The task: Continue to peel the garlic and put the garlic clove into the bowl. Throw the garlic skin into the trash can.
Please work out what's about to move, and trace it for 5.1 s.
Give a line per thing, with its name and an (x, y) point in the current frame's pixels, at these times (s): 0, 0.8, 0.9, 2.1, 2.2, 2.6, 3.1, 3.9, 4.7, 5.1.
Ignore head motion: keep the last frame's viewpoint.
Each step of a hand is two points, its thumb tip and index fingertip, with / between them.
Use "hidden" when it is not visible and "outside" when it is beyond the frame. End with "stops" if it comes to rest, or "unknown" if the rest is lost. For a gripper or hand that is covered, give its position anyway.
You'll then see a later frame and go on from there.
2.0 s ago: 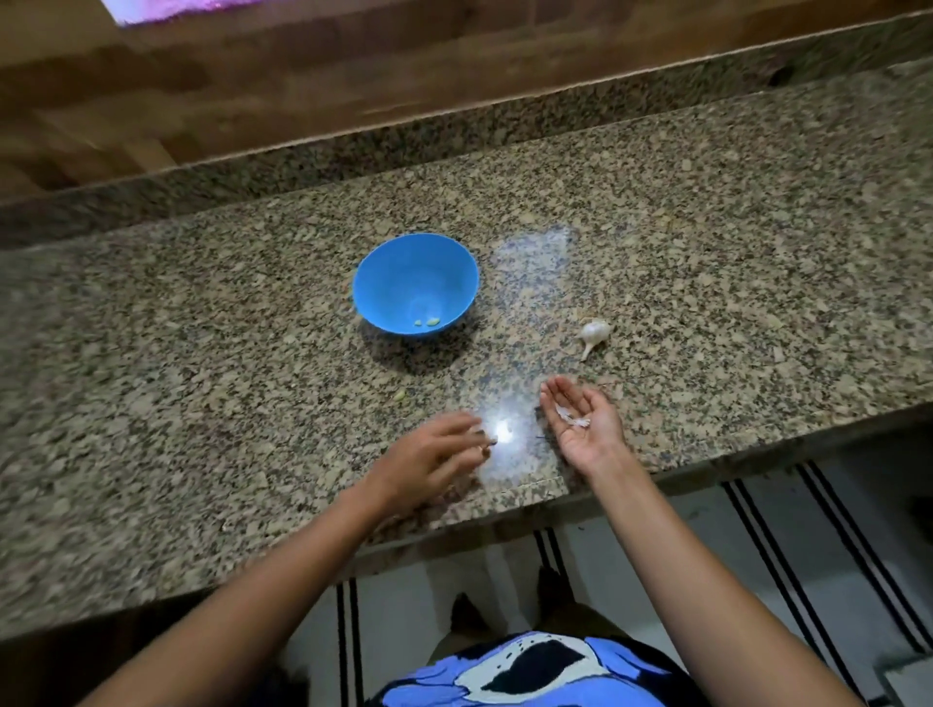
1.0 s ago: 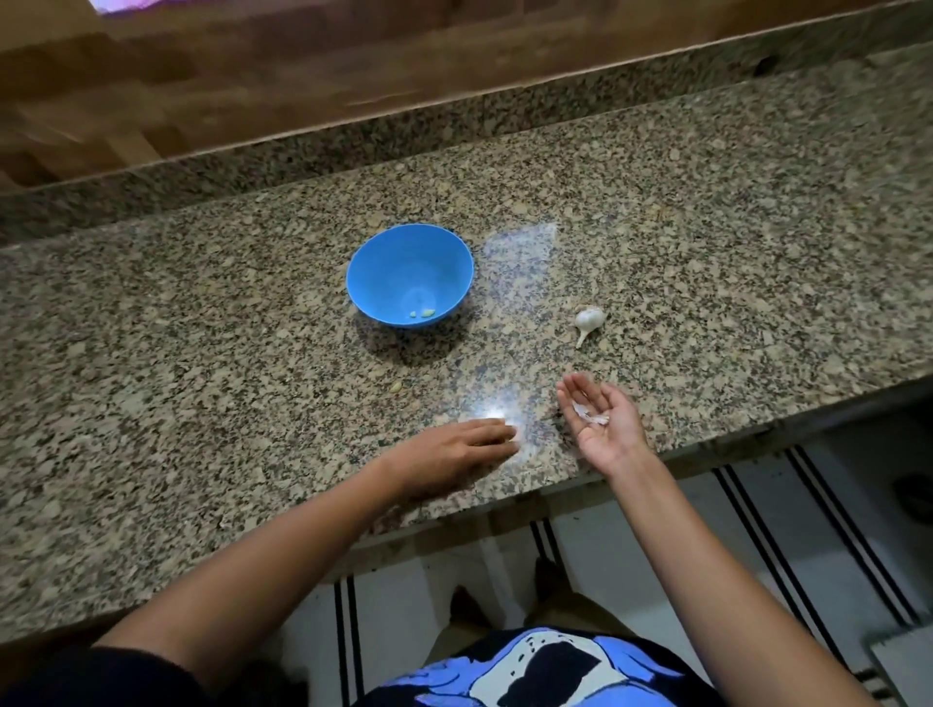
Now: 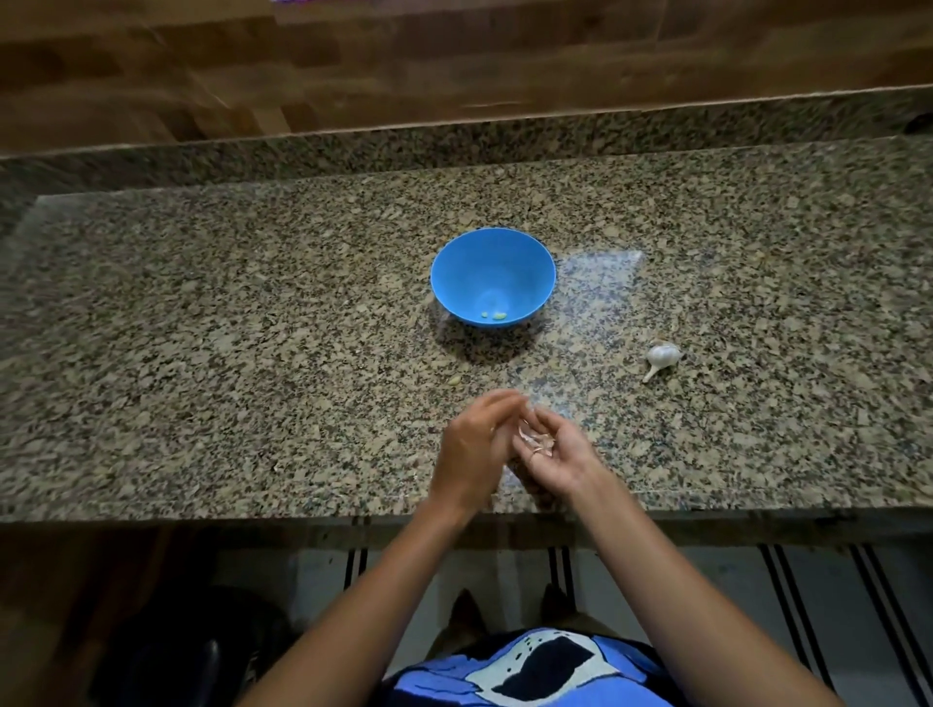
white garlic bulb: (663, 356) (663, 356) (663, 356) (663, 356) (663, 356) (663, 356) (663, 356) (663, 356) (621, 357) (580, 369)
bunch of garlic skins: (535, 440) (250, 570) (185, 638) (169, 679) (168, 681) hidden hidden hidden hidden hidden
left hand: (513, 412)/(522, 390) (147, 658)/(133, 647) outside outside outside outside (283, 464)/(289, 448) (499, 283)/(497, 279) (636, 374)/(620, 345) (583, 371)/(580, 354)
right hand: (529, 406)/(511, 404) (220, 550)/(194, 580) (152, 622)/(117, 657) unknown

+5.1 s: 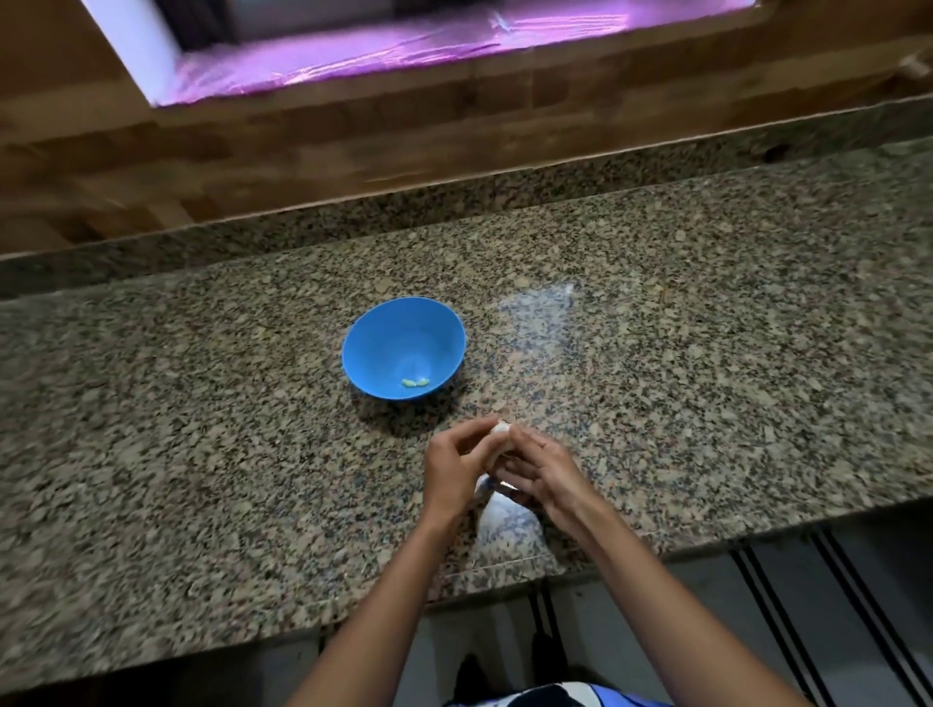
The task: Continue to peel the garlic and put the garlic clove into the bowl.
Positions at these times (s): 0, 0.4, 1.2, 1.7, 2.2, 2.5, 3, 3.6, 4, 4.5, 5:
white garlic bulb: (500, 430) (507, 432) (502, 439) (505, 433) (539, 430) (547, 435) (561, 444) (579, 456) stops
left hand: (501, 433)/(497, 415) (495, 431)/(495, 421) (511, 435)/(499, 426) (500, 431)/(495, 425) (463, 454)/(463, 444) (472, 462)/(465, 446) (465, 461)/(457, 449) (466, 465)/(460, 464) (464, 463)/(460, 464) (462, 463)/(459, 464) (464, 469)/(461, 471)
right hand: (509, 428)/(491, 428) (509, 434)/(503, 418) (494, 441)/(486, 424) (500, 433)/(499, 414) (530, 427)/(538, 404) (520, 443)/(528, 412) (475, 466)/(477, 416) (496, 457)/(511, 439) (496, 461)/(508, 433) (495, 463)/(504, 422) (496, 462)/(503, 426)

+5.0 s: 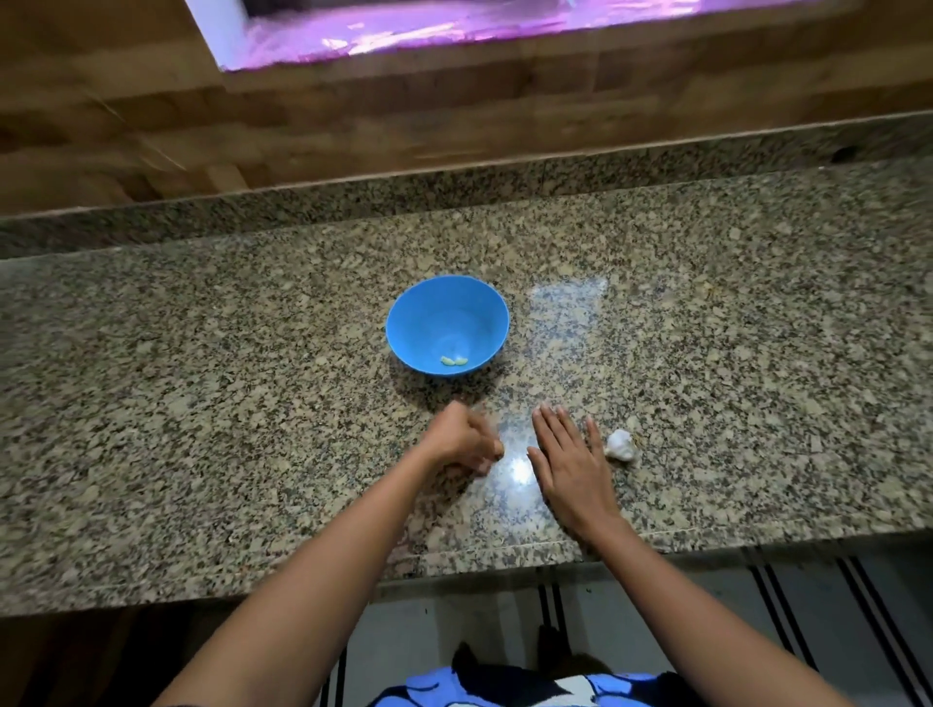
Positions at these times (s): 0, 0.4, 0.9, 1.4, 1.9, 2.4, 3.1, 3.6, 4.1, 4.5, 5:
garlic clove: hidden (496, 433) (502, 437) (492, 427) (482, 417) (488, 425) (492, 426) (493, 426) (494, 428) (494, 420) (469, 415)
left hand: (498, 448)/(495, 450) (492, 427)/(499, 434) (497, 436)/(499, 432) (506, 444)/(509, 422) (486, 421)/(491, 409) (489, 430)/(491, 414) (489, 430)/(491, 412) (490, 430)/(487, 413) (490, 429)/(489, 419) (495, 425)/(491, 415) (471, 422)/(468, 408)
right hand: (531, 443)/(539, 410) (503, 437)/(498, 428) (506, 442)/(501, 430) (511, 434)/(505, 448) (519, 429)/(508, 451) (492, 427)/(494, 413) (494, 424)/(494, 422) (499, 428)/(491, 432) (489, 430)/(492, 429) (497, 422)/(491, 421) (488, 422)/(484, 420)

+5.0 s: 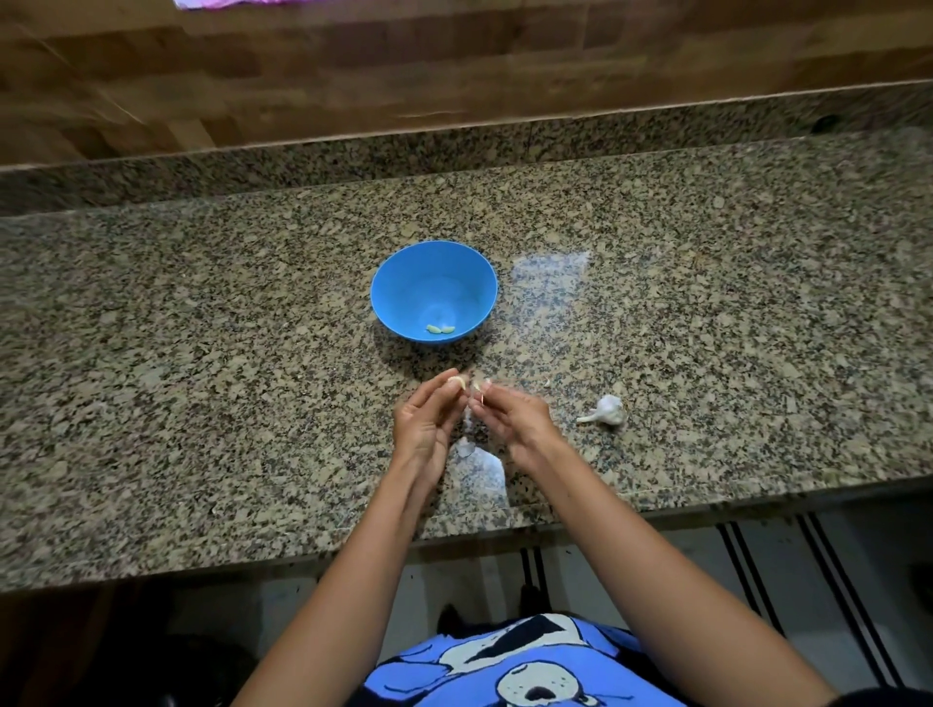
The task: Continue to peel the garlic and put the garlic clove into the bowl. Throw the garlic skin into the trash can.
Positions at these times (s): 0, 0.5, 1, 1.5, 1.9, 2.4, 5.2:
garlic clove: (459, 382) (426, 394) (396, 405) (396, 405) (396, 405) (396, 405) hidden
bunch of garlic skins: (481, 388) (502, 396) (505, 414) (508, 432) (510, 448) (567, 437) hidden
left hand: (460, 389)/(457, 376) (413, 387)/(407, 372) (535, 444)/(545, 413) (518, 434)/(531, 424) (504, 438)/(524, 434) (481, 426)/(484, 391) outside
right hand: (478, 389)/(474, 388) (508, 391)/(506, 386) (567, 404)/(560, 394) (519, 407)/(493, 413) (506, 416)/(487, 417) (567, 407)/(553, 403) (102, 699)/outside

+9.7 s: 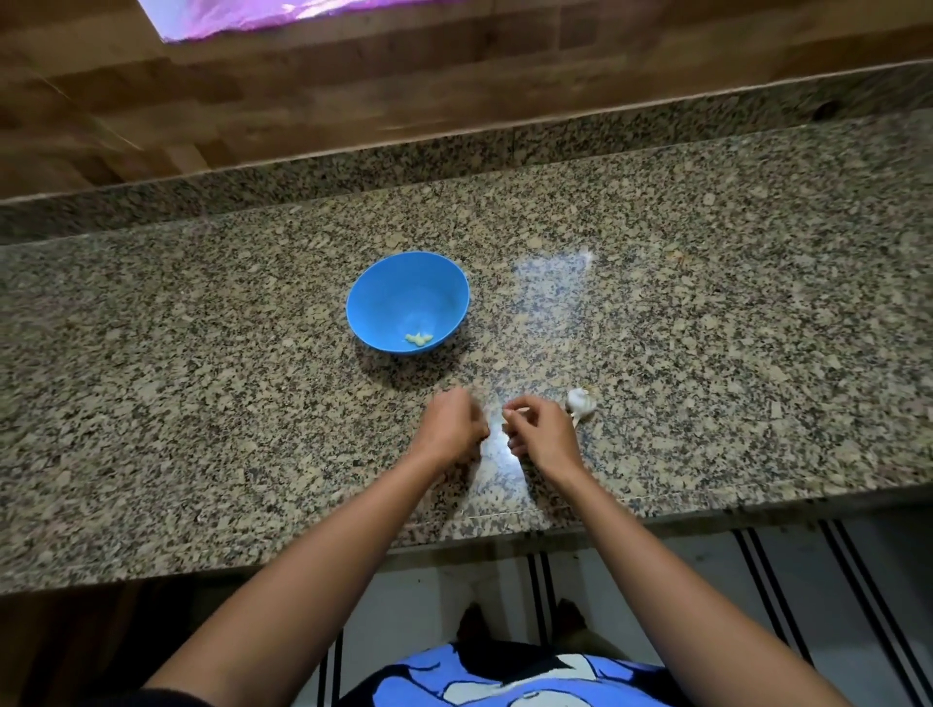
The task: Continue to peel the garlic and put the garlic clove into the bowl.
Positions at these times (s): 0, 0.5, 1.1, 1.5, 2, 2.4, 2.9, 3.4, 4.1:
garlic clove: hidden (487, 412) (482, 410) (490, 405) (481, 404) (473, 404) (468, 408) (469, 401) (470, 395)
left hand: (474, 429)/(479, 434) (485, 418)/(491, 414) (478, 408)/(483, 414) (480, 399)/(491, 392) (474, 401)/(474, 390) (473, 412)/(473, 395) (465, 412)/(464, 398) (467, 407)/(465, 392) (466, 402)/(468, 387)
right hand: (507, 412)/(502, 410) (493, 412)/(489, 402) (489, 417)/(483, 410) (491, 406)/(484, 412) (494, 406)/(483, 419) (475, 408)/(470, 403) (468, 408)/(466, 398) (469, 406)/(466, 405) (470, 397)/(471, 393)

